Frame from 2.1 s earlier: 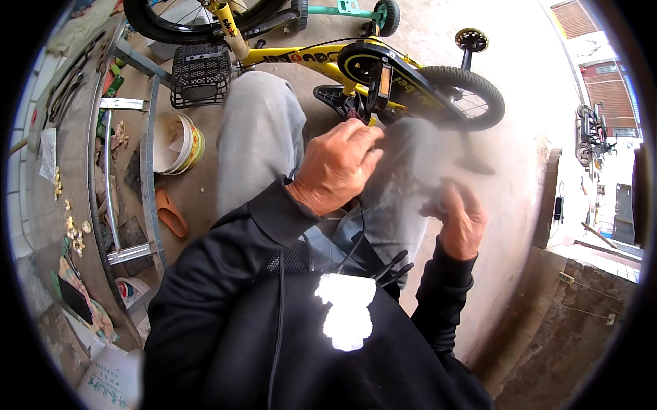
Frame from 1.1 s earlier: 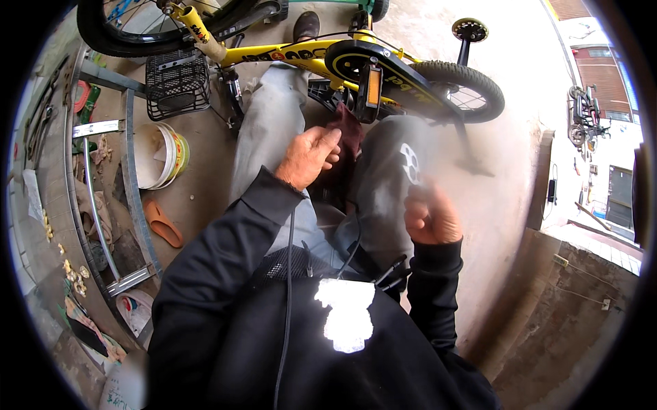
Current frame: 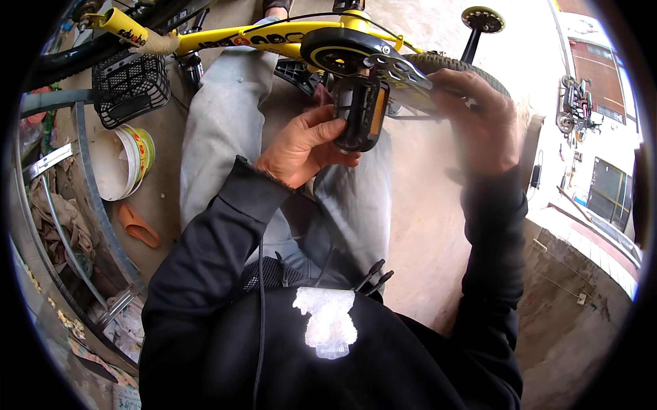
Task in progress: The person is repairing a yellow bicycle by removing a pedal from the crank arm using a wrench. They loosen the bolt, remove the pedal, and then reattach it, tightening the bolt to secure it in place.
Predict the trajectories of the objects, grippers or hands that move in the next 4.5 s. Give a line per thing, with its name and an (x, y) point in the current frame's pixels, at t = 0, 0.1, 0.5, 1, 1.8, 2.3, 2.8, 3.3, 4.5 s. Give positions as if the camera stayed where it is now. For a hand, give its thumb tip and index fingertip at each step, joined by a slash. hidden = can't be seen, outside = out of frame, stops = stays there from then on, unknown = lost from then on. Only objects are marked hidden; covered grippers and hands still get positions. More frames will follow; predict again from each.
flat metal multi-hole wrench: (421, 82) (418, 83) (411, 84) (398, 85) (388, 88) (364, 84) (338, 81) (313, 79) (294, 46)
black pedal with orange reflectors: (362, 114) (363, 114) (362, 114) (356, 116) (354, 116) (347, 118) stops
left hand: (338, 119)/(357, 114) (339, 119)/(358, 111) (337, 120)/(358, 110) (333, 118)/(356, 113) (323, 105)/(346, 106) (312, 82)/(318, 77) (311, 68)/(339, 79) (296, 66)/(320, 75) (290, 27)/(261, 32)
right hand: (438, 102)/(435, 80) (433, 100)/(429, 78) (428, 101)/(423, 78) (408, 98)/(402, 82) (393, 100)/(392, 83) (360, 101)/(357, 85) (336, 96)/(334, 83) (380, 95)/(382, 85) (407, 87)/(425, 72)

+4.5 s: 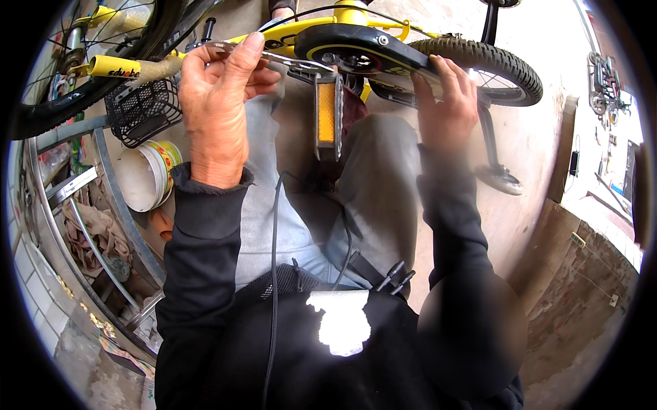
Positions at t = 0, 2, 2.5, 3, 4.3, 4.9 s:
flat metal multi-hole wrench: (272, 56) (438, 81) (423, 90) (389, 81) (310, 85) (286, 70)
black pedal with orange reflectors: (327, 116) (389, 121) (369, 119) (365, 118) (350, 117) (350, 117)
left hand: (257, 40)/(238, 47) (355, 55)/(377, 60) (346, 55)/(371, 65) (343, 58)/(367, 62) (292, 77)/(313, 79) (257, 60)/(262, 60)
right hand: (419, 77)/(436, 58) (485, 88)/(486, 67) (443, 107)/(442, 91) (385, 103)/(383, 91) (423, 79)/(430, 71) (411, 70)/(433, 55)

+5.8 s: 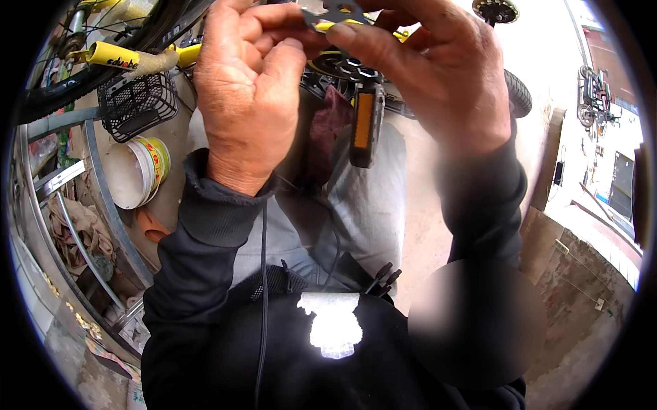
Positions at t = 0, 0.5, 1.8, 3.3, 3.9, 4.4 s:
flat metal multi-hole wrench: (337, 14) (401, 56) (479, 76) (424, 88) (404, 73) (394, 71)
black pedal with orange reflectors: (366, 125) (366, 125) (389, 133) (364, 129) (330, 128) (323, 126)
left hand: (307, 25)/outside (346, 72)/(370, 83) (372, 86)/(394, 97) (369, 130)/(371, 115) (366, 125)/(364, 116) (362, 124)/(355, 111)
right hand: (355, 33)/outside (425, 55)/(421, 25) (544, 103)/(540, 90) (461, 96)/(456, 73) (448, 74)/(430, 61) (428, 73)/(413, 57)

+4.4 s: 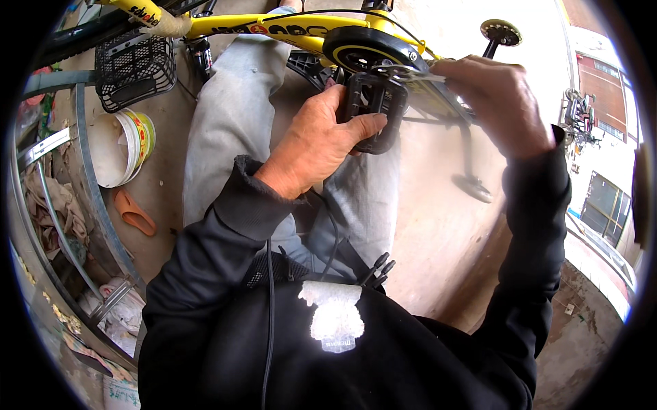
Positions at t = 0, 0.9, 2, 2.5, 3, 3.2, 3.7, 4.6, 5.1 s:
flat metal multi-hole wrench: (421, 76) (421, 89) (392, 86) (381, 77) outside (450, 23) (459, 77) (425, 51) (389, 76)
black pedal with orange reflectors: (374, 113) (390, 117) (341, 103) (341, 103) (341, 103) (341, 103) (325, 99) (354, 106) (361, 101)
left hand: (386, 118)/(375, 106) (374, 101)/(383, 113) (397, 66)/(368, 19) (388, 65)/(366, 22) (335, 68)/(313, 40) (305, 64)/(322, 71) (286, 81)/(312, 87) (322, 84)/(305, 72) (345, 106)/(315, 77)
right hand: (450, 83)/(440, 67) (430, 107)/(438, 110) (421, 96)/(420, 98) (416, 79)/(405, 65) (425, 11)/(421, 29) (435, 23)/(417, 31) (466, 56)/(451, 54) (416, 64)/(408, 72) (398, 95)/(396, 86)

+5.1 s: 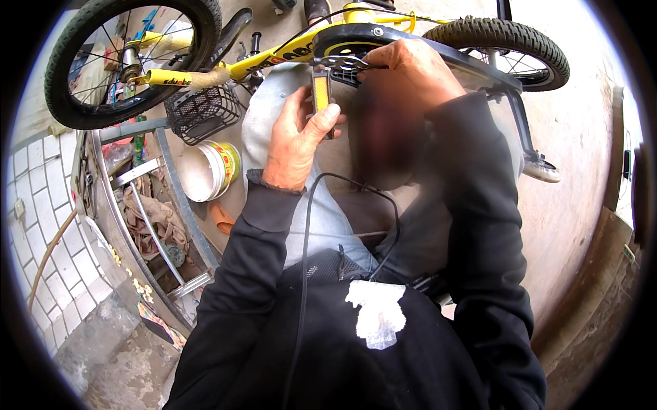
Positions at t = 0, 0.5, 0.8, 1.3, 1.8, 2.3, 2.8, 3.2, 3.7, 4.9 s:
flat metal multi-hole wrench: (357, 64) (343, 67) (336, 70) (341, 74) (359, 74) (360, 78) (359, 73) (351, 73) (352, 64) (326, 69)
left hand: (331, 105)/(321, 88) (339, 112)/(315, 90) (341, 115)/(311, 89) (339, 113)/(315, 93) (351, 93)/(344, 94) (347, 98)/(347, 99) (343, 93)/(346, 92) (332, 93)/(336, 95) (309, 96)/(326, 94) (329, 107)/(323, 110)
right hand: (371, 78)/(373, 69) (359, 72)/(363, 68) (361, 75)/(363, 75) (355, 83)/(363, 77) (364, 83)/(377, 84) (362, 82)/(374, 84) (368, 77)/(373, 83) (364, 80)/(376, 82) (368, 85)/(381, 80) (340, 87)/(354, 81)

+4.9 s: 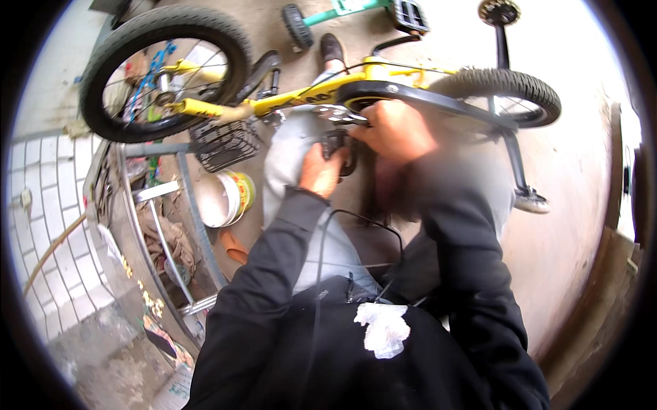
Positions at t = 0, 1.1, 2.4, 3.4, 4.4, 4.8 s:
flat metal multi-hole wrench: (344, 116) hidden (494, 56) (451, 46) (425, 45) (449, 54)
black pedal with orange reflectors: (339, 152) (337, 148) (391, 153) (391, 153) hidden hidden
yellow children's bicycle: (326, 93) (318, 98) (328, 94) (369, 82) (388, 90) (371, 93)
left hand: (344, 149)/(338, 151) (342, 162)/(340, 163) (293, 173)/(264, 155) (374, 85)/(364, 76) (407, 80)/(400, 69) (451, 62)/(442, 42)
right hand: (356, 133)/(368, 128) (364, 102)/(377, 105) (462, 46)/(450, 59) (424, 38)/(413, 52) (428, 43)/(429, 54) (450, 57)/(461, 69)

